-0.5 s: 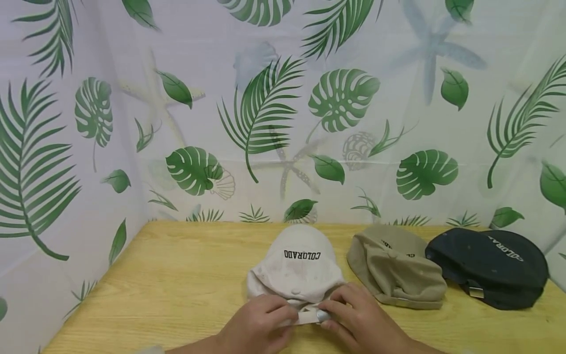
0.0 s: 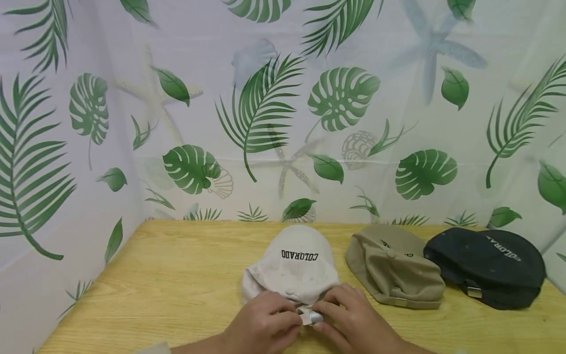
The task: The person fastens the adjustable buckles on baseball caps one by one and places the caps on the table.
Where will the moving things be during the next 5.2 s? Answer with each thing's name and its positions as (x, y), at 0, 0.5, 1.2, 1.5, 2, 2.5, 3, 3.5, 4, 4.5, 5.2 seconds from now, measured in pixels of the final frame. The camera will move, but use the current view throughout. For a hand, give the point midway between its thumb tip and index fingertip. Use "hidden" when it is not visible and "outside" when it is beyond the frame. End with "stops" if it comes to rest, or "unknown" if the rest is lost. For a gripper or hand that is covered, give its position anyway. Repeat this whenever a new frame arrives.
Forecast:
right hand: (318, 306) (315, 311) (315, 314) (320, 312) (320, 313) (313, 313) (314, 309) (324, 311) (328, 309) (337, 308) (345, 307)

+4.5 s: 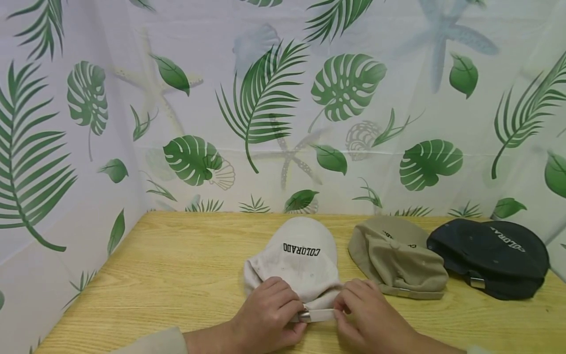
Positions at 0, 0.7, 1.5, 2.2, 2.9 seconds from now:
right hand: (340, 300) (348, 298) (358, 298) (363, 298) (317, 307)

